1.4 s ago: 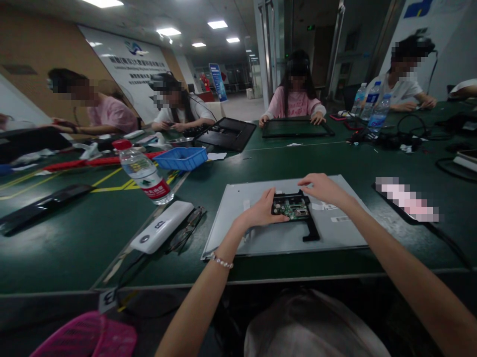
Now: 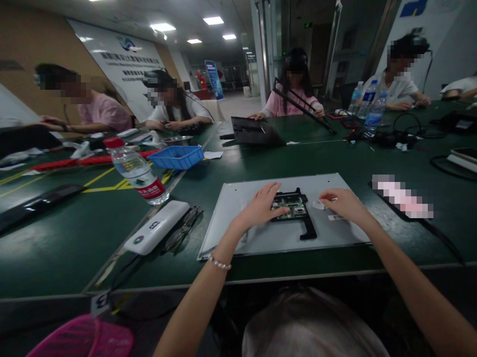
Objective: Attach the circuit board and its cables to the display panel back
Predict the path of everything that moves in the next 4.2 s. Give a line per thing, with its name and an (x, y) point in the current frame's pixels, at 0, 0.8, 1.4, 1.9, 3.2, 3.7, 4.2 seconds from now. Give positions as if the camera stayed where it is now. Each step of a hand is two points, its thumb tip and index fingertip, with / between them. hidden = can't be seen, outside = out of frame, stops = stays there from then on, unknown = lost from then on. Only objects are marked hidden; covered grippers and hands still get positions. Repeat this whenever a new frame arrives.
left hand: (287, 210)/(282, 184) (274, 190)/(277, 193) (282, 186)/(283, 188) (278, 211)/(272, 179) (247, 194)/(252, 191) (277, 222)/(276, 187) (278, 222)/(280, 190)
right hand: (324, 201)/(320, 201) (324, 200)/(320, 200) (324, 200)/(320, 200) (323, 197)/(318, 198) (284, 189)/(283, 189) (282, 187)/(281, 188) (280, 192)/(279, 195)

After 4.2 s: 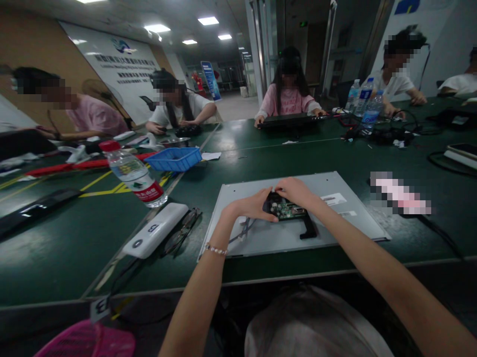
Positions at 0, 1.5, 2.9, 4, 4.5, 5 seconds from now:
left hand: (278, 222)/(279, 190) (279, 214)/(273, 186) (305, 214)/(314, 210) (305, 216)/(312, 213) (305, 217)/(309, 213) (304, 218)/(308, 214)
right hand: (278, 191)/(278, 195) (301, 185)/(296, 184) (314, 209)/(311, 207) (315, 209)/(310, 209) (279, 191)/(275, 188) (278, 190)/(276, 193)

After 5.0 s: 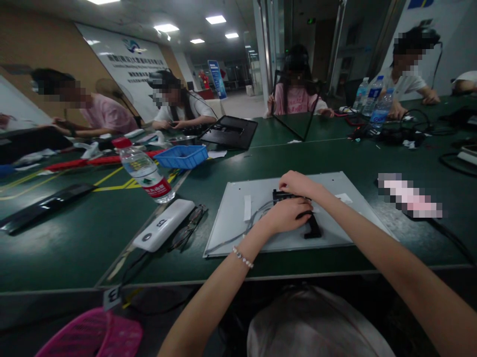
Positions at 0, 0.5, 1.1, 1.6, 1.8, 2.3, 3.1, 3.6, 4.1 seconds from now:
small white tape piece: (281, 189) (280, 187) (292, 183) (312, 185) (312, 185) (312, 185) (312, 186) (299, 181) hidden
left hand: (309, 216)/(313, 213) (310, 216)/(314, 212) (310, 216)/(315, 213) (310, 215)/(318, 204) (310, 212)/(318, 202) (307, 206)/(314, 195) (283, 218)/(279, 188) (283, 219)/(280, 188) (284, 219)/(283, 189)
right hand: (283, 188)/(281, 191) (282, 189)/(278, 186) (295, 181)/(290, 181) (318, 187)/(314, 184) (321, 202)/(314, 200) (324, 201)/(322, 202) (313, 188)/(312, 188) (300, 181)/(297, 182) (285, 189)/(282, 190)

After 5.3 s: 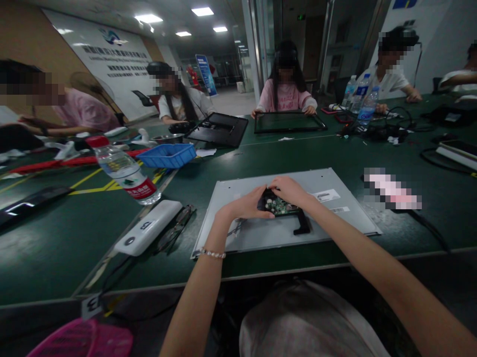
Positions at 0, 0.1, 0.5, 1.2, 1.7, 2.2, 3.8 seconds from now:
small white tape piece: hidden hidden hidden hidden hidden (311, 196) (304, 204)
left hand: (274, 218)/(271, 187) (273, 218)/(271, 187) (273, 218)/(271, 186) (274, 218)/(270, 185) (273, 215)/(268, 182) (275, 209)/(270, 182) (297, 212)/(304, 209)
right hand: (273, 189)/(268, 191) (273, 189)/(268, 191) (272, 188)/(269, 190) (274, 189)/(268, 190) (279, 183)/(273, 183) (314, 191)/(310, 188) (308, 207)/(301, 205)

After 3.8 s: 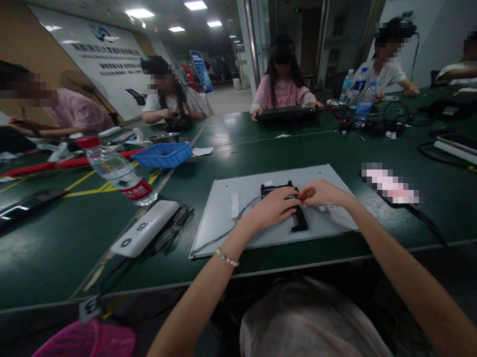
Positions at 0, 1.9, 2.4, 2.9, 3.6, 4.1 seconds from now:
small white tape piece: (268, 183) (268, 183) (268, 183) (269, 184) (266, 184) (283, 178)
small white tape piece: (302, 201) (304, 192) hidden hidden hidden (302, 204)
right hand: (306, 205)/(299, 202) (305, 187)/(301, 189) (298, 182)/(294, 183) (274, 181)/(270, 180) (271, 182)/(267, 182) (288, 176)/(285, 174)

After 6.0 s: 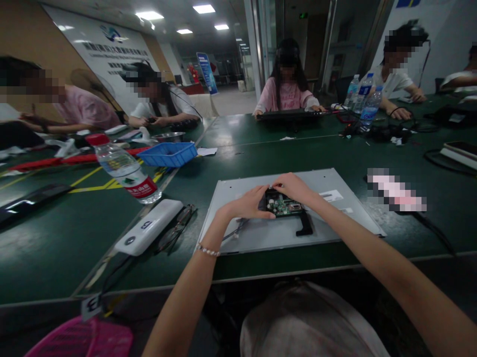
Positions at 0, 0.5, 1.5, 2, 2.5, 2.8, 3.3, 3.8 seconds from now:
small white tape piece: (306, 206) (306, 206) (306, 206) (306, 206) (306, 206) (306, 206) (306, 205) (315, 199)
right hand: (276, 187)/(272, 189) (274, 188)/(269, 189) (276, 184)/(276, 188) (275, 188)/(272, 191) (281, 185)/(274, 183) (306, 193)/(300, 193) (308, 207)/(305, 205) (319, 197)/(317, 198)

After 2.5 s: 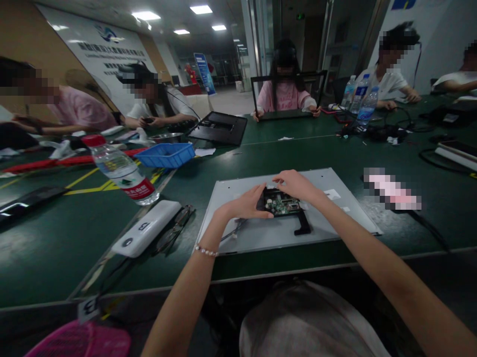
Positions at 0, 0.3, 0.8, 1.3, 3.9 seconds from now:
small white tape piece: hidden (304, 206) (304, 205) (313, 198) (314, 197)
left hand: (272, 217)/(268, 184) (273, 217)/(268, 183) (274, 217)/(270, 183) (275, 208)/(272, 182) (269, 182)/(274, 178)
right hand: (280, 185)/(273, 183) (304, 193)/(299, 193) (306, 206)/(304, 204) (317, 197)/(315, 198) unknown

